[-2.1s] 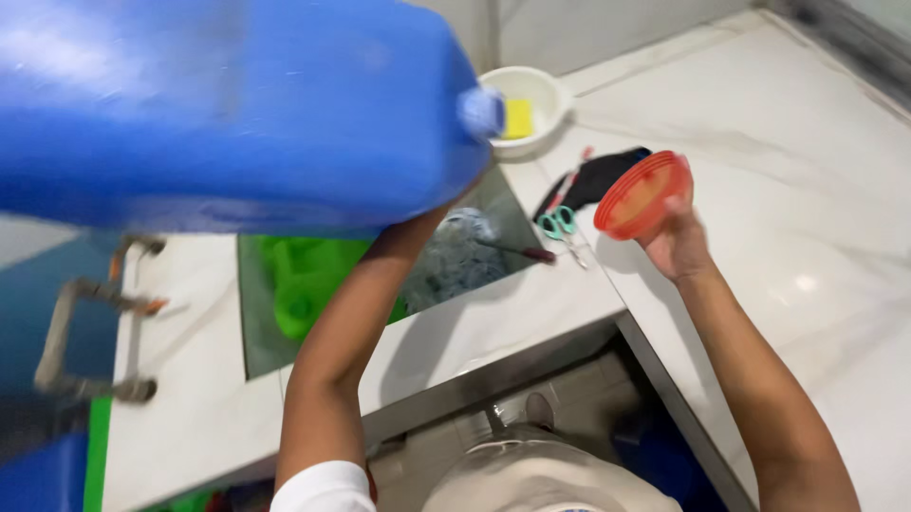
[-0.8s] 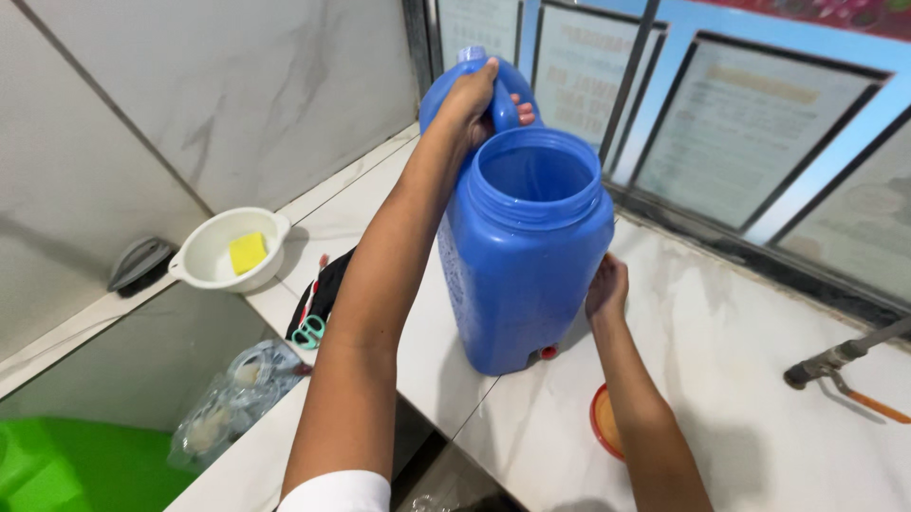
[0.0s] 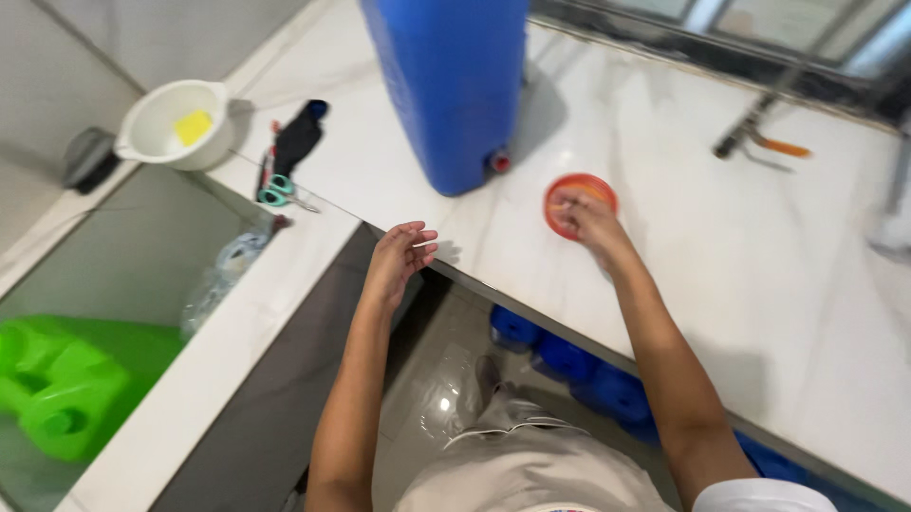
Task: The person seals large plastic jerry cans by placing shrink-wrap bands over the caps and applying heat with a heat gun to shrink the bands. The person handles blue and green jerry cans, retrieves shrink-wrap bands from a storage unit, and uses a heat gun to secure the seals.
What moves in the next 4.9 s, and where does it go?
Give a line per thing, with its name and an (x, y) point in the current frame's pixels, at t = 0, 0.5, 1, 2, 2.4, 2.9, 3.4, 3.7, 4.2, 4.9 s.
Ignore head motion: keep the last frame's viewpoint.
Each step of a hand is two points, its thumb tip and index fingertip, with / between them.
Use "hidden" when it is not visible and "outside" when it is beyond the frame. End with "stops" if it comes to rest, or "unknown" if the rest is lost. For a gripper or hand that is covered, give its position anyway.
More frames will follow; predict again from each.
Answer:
left hand: (411, 229)/(423, 226) (626, 250)/(638, 249) (758, 258)/(767, 259) outside outside outside outside outside outside outside
right hand: (569, 201)/(558, 187) (820, 295)/(809, 279) outside outside outside outside outside outside outside outside

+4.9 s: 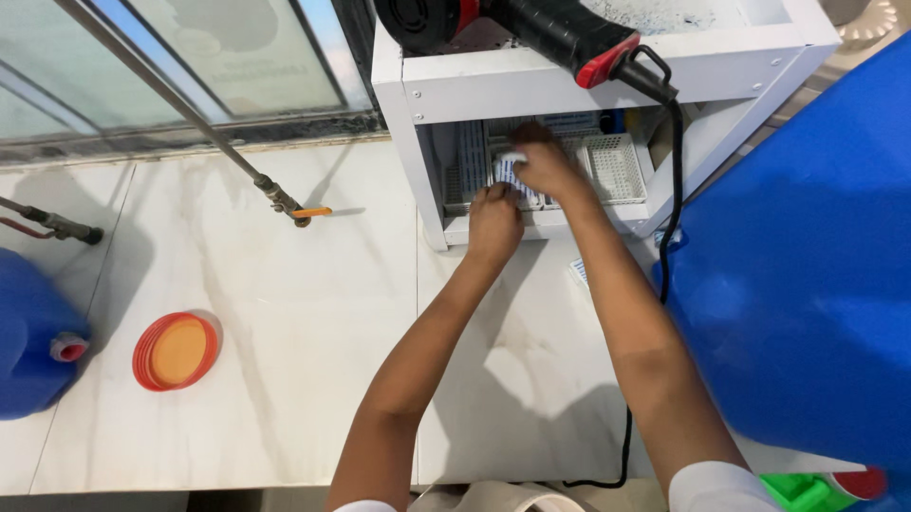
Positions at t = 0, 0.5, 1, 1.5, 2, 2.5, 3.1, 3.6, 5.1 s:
small white mesh basket: (562, 173) (565, 166) (544, 225) (505, 308) (507, 313) (510, 310) (509, 292) (490, 290) (490, 290)
small bunch of printed shrink bands: (557, 188) (557, 188) (544, 227) (501, 308) (502, 327) (509, 320) (526, 303) (559, 335) (564, 327)
left hand: (509, 210)/(513, 196) (512, 204)/(518, 184) (529, 227)/(522, 204) (495, 312)/(490, 286) (496, 317)/(496, 292) (500, 316)/(500, 286) (497, 282)/(489, 268) (532, 338)/(549, 307) (545, 332)/(566, 300)
right hand: (523, 153)/(507, 137) (566, 210)/(558, 204) (549, 270)/(547, 248) (502, 323)/(509, 276) (504, 339)/(506, 297) (509, 330)/(513, 292) (530, 301)/(534, 288) (553, 333)/(560, 316) (576, 339)/(573, 312)

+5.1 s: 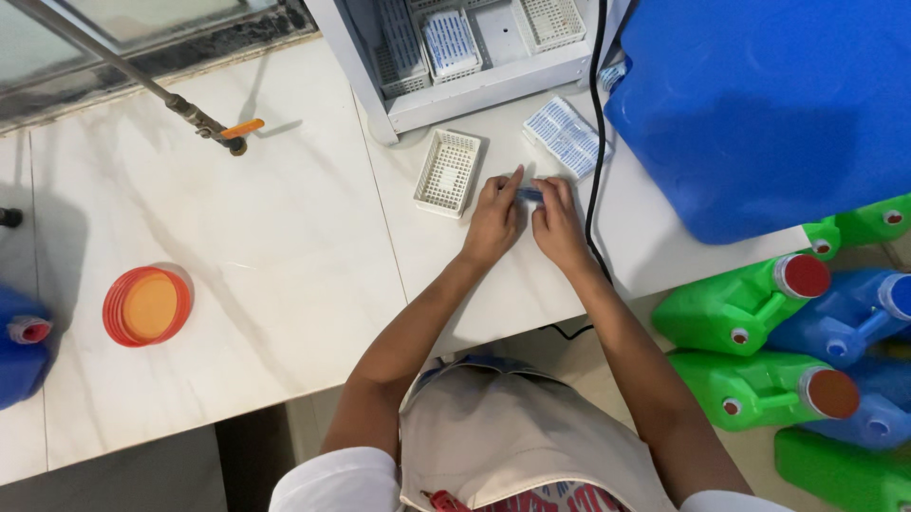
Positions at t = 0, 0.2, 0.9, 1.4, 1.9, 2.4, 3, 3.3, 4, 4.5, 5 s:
small bunch of printed shrink bands: (530, 193) (532, 198) (524, 212) (534, 194) (514, 42) (528, 32) (544, 20) (544, 20) (544, 20) hidden hidden
large pack of printed shrink bands: (567, 137) (567, 137) (564, 135) (588, 135) (567, 182) (565, 195) (574, 202) (549, 212) (538, 235) (532, 224) (174, 444)
left hand: (513, 208)/(526, 169) (514, 210)/(530, 172) (508, 212)/(516, 186) (510, 190)/(514, 165) (500, 39)/outside (540, 3)/outside (565, 229)/(563, 189) (552, 227)/(553, 184) (525, 230)/(531, 221) (502, 226)/(509, 200) (190, 420)/(198, 385)
right hand: (544, 209)/(536, 182) (544, 206)/(537, 183) (563, 170)/(575, 140) (598, 149)/(596, 132) (558, 219)/(582, 174) (565, 225)/(576, 185) (579, 214)/(578, 200) (551, 213)/(554, 213) (525, 227)/(537, 237) (545, 216)/(544, 215) (201, 408)/(196, 407)

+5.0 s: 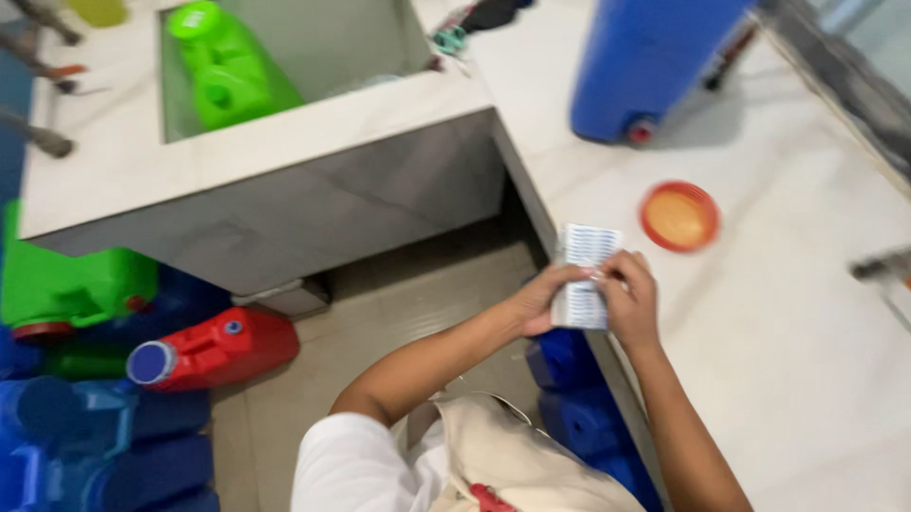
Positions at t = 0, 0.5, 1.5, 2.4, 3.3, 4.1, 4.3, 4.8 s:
large pack of printed shrink bands: (587, 276) (342, 153) (327, 44) (328, 57) (356, 94) (379, 79) (435, 109) (572, 278)
teal-handled scissors: (451, 43) (451, 43) (524, 85) (344, 65) (377, 73) (473, 59) stops
clear plastic wrapper: hidden hidden hidden hidden hidden (402, 65) (444, 102) (586, 303)
left hand: (587, 272)/(601, 262) (312, 137)/(355, 132) (313, 38)/(345, 38) (320, 48)/(345, 50) (347, 89)/(369, 91) (364, 64)/(396, 72) (419, 80)/(449, 101) (582, 245)/(603, 268)
right hand: (602, 282)/(604, 279) (475, 76)/(455, 68) (536, 95)/(540, 90) (348, 91)/(368, 95) (379, 74)/(383, 88) (404, 60)/(403, 63) (449, 92)/(451, 96) (601, 300)/(598, 297)

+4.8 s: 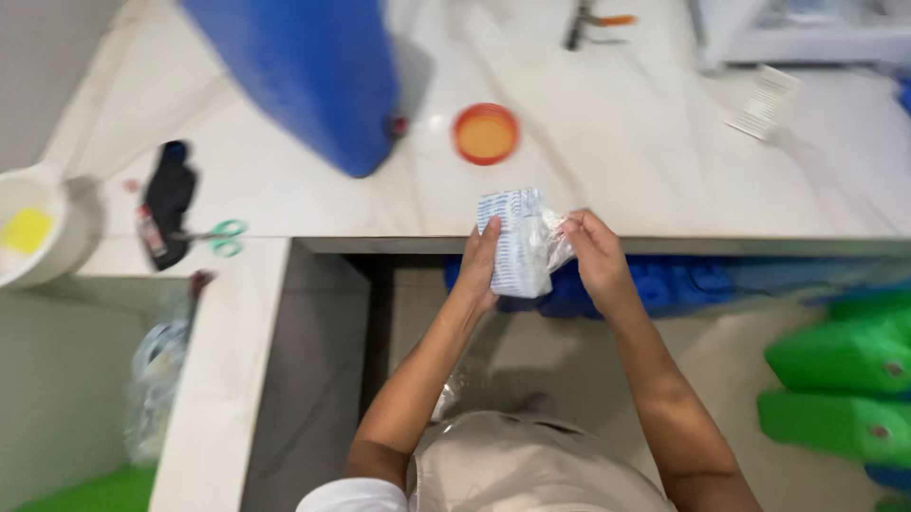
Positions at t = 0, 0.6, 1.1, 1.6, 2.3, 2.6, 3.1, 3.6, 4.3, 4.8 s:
large pack of printed shrink bands: (514, 242) (622, 237) (559, 230) (625, 207) (792, 193) (828, 167) (813, 148) (808, 143) (788, 146) (794, 148)
clear plastic wrapper: (555, 239) outside outside outside outside outside outside outside outside outside
left hand: (493, 219)/(512, 212) (629, 231)/(613, 199) (557, 202)/(560, 191) (624, 181)/(621, 173) (786, 155)/(792, 175) (827, 169)/(806, 159) (807, 114)/(801, 111) (822, 173)/(811, 148) (737, 175)/(738, 143) (731, 168)/(742, 149)
right hand: (561, 225)/(553, 226) (674, 219)/(682, 202) (615, 208)/(605, 193) (731, 247)/(729, 233) (839, 183)/(834, 188) (863, 160)/(852, 165) (817, 162)/(833, 148) (840, 161)/(847, 148) (830, 164)/(835, 147) (818, 154)/(811, 151)

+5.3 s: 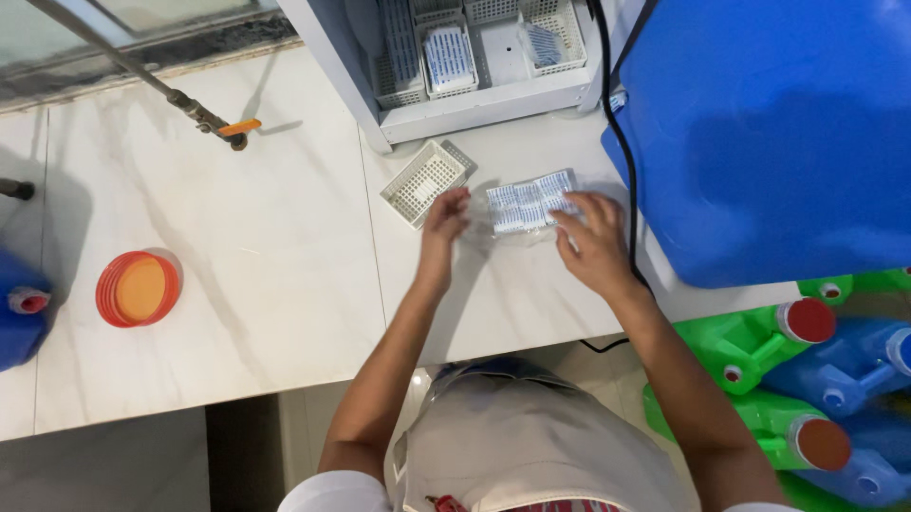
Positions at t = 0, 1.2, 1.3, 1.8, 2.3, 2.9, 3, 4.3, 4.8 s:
thin stack of printed shrink bands: hidden hidden hidden hidden hidden (487, 207) (459, 180) (432, 170) (431, 187)
left hand: (479, 224)/(478, 198) (492, 204)/(483, 179) (491, 218)/(485, 186) (480, 247)/(494, 229) (500, 234)/(499, 232) (483, 194)/(483, 199) (459, 169)/(455, 175) (426, 158)/(422, 162) (430, 173)/(429, 170)
right hand: (559, 230)/(556, 210) (518, 240)/(512, 214) (514, 237)/(508, 212) (516, 232)/(512, 208) (518, 224)/(515, 207) (510, 231)/(500, 213) (487, 207)/(471, 188) (444, 165)/(446, 170) (445, 163)/(442, 169)

